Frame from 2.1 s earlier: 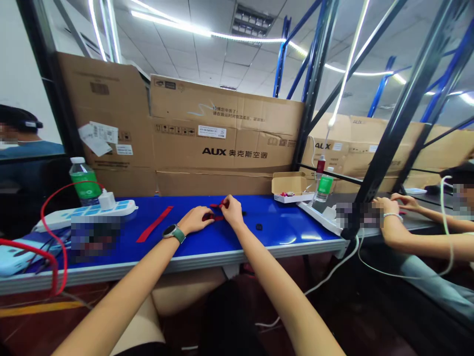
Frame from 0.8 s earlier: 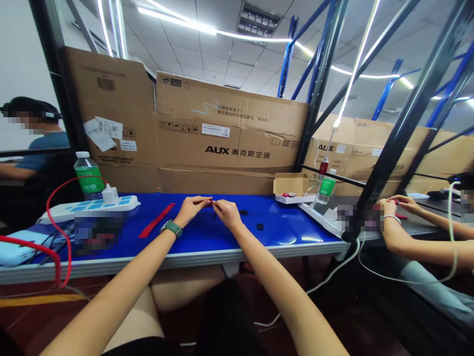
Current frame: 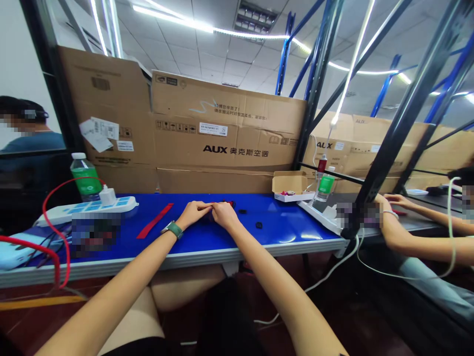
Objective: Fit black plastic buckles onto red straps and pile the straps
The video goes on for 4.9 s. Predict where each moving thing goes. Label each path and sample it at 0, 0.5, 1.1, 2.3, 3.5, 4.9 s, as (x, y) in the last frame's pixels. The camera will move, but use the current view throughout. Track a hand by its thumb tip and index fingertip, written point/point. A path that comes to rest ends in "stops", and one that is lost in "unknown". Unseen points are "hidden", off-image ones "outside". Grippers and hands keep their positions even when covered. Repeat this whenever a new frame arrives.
left hand: (211, 207)/(213, 205) (210, 205)/(209, 204) (205, 199)/(205, 200) (209, 201)/(210, 201) (211, 206)/(210, 201) (211, 207)/(210, 205)

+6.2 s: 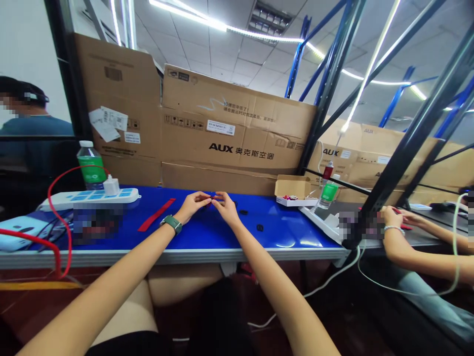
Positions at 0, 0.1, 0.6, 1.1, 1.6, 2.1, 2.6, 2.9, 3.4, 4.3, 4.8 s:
red strap: (213, 198) (210, 200) (202, 209) (208, 201) (215, 203) (200, 203) (197, 205) (204, 210) (201, 213) (203, 209) (191, 201)
red strap: (157, 215) (157, 215) (157, 215) (157, 215) (157, 215) hidden hidden hidden hidden hidden (148, 226)
left hand: (210, 200)/(209, 198) (210, 198)/(212, 200) (209, 204)/(211, 205) (206, 201)/(209, 202) (213, 206)/(213, 201) (204, 202)/(206, 200) (198, 201)/(200, 202) (208, 216)/(212, 201) (211, 217)/(213, 213) (210, 212)/(213, 207) (181, 206)/(177, 203)
right hand: (212, 202)/(214, 194) (213, 202)/(216, 197) (212, 203)/(215, 198) (216, 199)/(220, 193) (220, 197)/(225, 193) (214, 204)/(212, 202) (210, 208)/(209, 209) (212, 217)/(213, 204) (216, 214)/(213, 204) (218, 209)/(213, 202) (226, 207)/(217, 206)

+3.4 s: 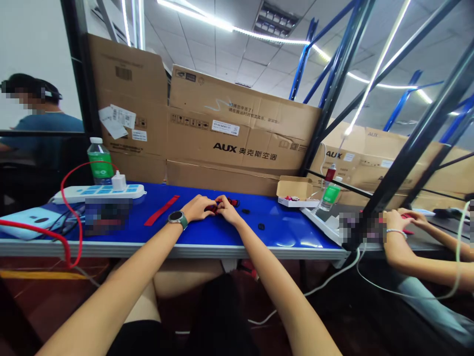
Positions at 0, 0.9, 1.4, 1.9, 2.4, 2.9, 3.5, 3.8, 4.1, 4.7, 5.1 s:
red strap: (213, 208) (213, 205) (203, 197) stops
red strap: hidden hidden (155, 221) (212, 216) (215, 215) (215, 215) (215, 215) (215, 215) (215, 215) (215, 215) (227, 212)
black plastic buckle: (245, 212) (245, 212) (245, 212) (241, 207) (237, 202) (218, 202) (215, 206) (214, 208) hidden hidden hidden
black plastic buckle: (261, 226) (261, 226) (261, 226) (261, 226) (261, 226) (261, 226) (258, 221) (238, 207) (210, 194) (193, 194) (200, 195)
left hand: (215, 215)/(217, 211) (214, 210)/(216, 205) (186, 203)/(182, 200) (217, 207)/(221, 210) (221, 210)/(225, 213) (218, 209)/(219, 204) (215, 207)/(216, 209) (214, 200)/(215, 199) (209, 198)/(210, 196) (198, 196)/(198, 195) (204, 198)/(204, 194)
right hand: (219, 212)/(216, 202) (221, 208)/(217, 200) (230, 205)/(221, 204) (244, 206)/(245, 201) (238, 203)/(238, 200) (216, 206)/(221, 202) (262, 229)/(257, 223) (237, 209)/(237, 205) (213, 195)/(212, 193) (202, 214)/(198, 213) (214, 200)/(214, 204)

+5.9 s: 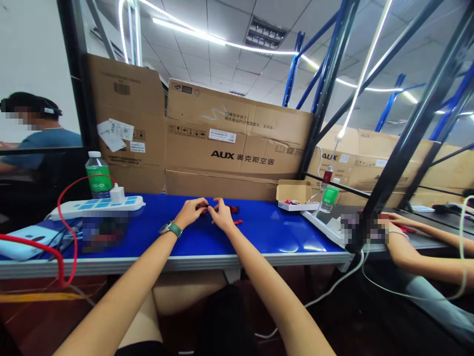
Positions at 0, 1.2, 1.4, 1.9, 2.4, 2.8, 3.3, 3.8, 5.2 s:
red strap: (234, 222) (208, 223) (203, 225) (207, 224) (206, 226) (206, 226) (218, 227) (209, 210) (210, 226)
left hand: (206, 208)/(209, 207) (206, 206)/(208, 205) (206, 205)/(208, 205) (208, 205)/(211, 204) (209, 205)/(212, 204) (208, 205)/(211, 205) (203, 202)/(207, 203) (210, 211)/(213, 202) (212, 216)/(206, 222)
right hand: (210, 206)/(210, 203) (212, 204)/(209, 205) (211, 205)/(210, 206) (213, 204)/(214, 205) (213, 205)/(213, 207) (211, 204)/(214, 204) (208, 207)/(212, 203) (209, 208)/(211, 201) (219, 218)/(215, 215)

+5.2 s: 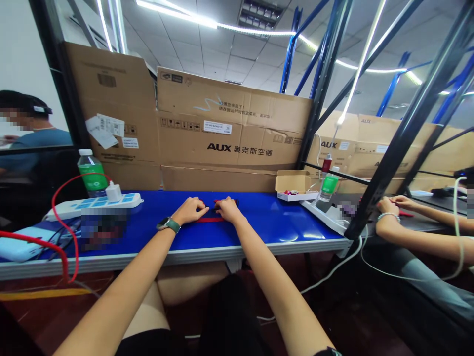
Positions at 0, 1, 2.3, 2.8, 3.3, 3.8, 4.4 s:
red strap: (209, 220) (179, 211) (210, 203) (207, 203) (208, 205) (213, 210) (205, 201)
black plastic buckle: hidden (221, 191) (209, 203) (206, 202) (204, 206) (201, 209) hidden
left hand: (210, 209)/(205, 216) (216, 217)/(216, 216) (208, 203)/(208, 204) (209, 202)/(207, 204) (212, 209)/(216, 202) (208, 214)/(210, 207) (208, 201)/(208, 199)
right hand: (218, 211)/(214, 209) (221, 191)/(221, 194) (209, 204)/(213, 204) (212, 204)/(211, 203) (216, 206)/(215, 206) (231, 196)/(231, 196) (216, 199)/(211, 199)

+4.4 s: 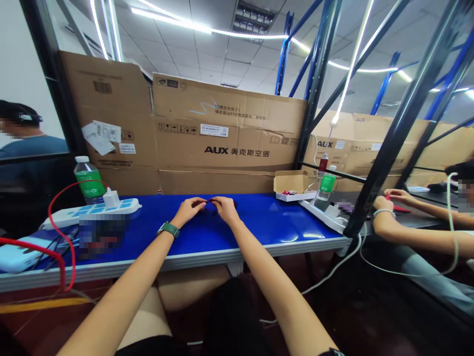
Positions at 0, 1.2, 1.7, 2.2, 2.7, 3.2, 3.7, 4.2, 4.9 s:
red strap: (204, 205) (208, 207) (207, 205) (209, 210) (209, 211) (206, 210) (215, 202) (210, 204) (208, 201)
right hand: (214, 202)/(209, 202) (212, 206)/(212, 209) (211, 204)/(211, 208) (212, 206)/(212, 209) (209, 201)/(208, 203) (212, 203)/(216, 203) (215, 197)/(218, 197) (213, 199)/(213, 199) (211, 202)/(210, 201)

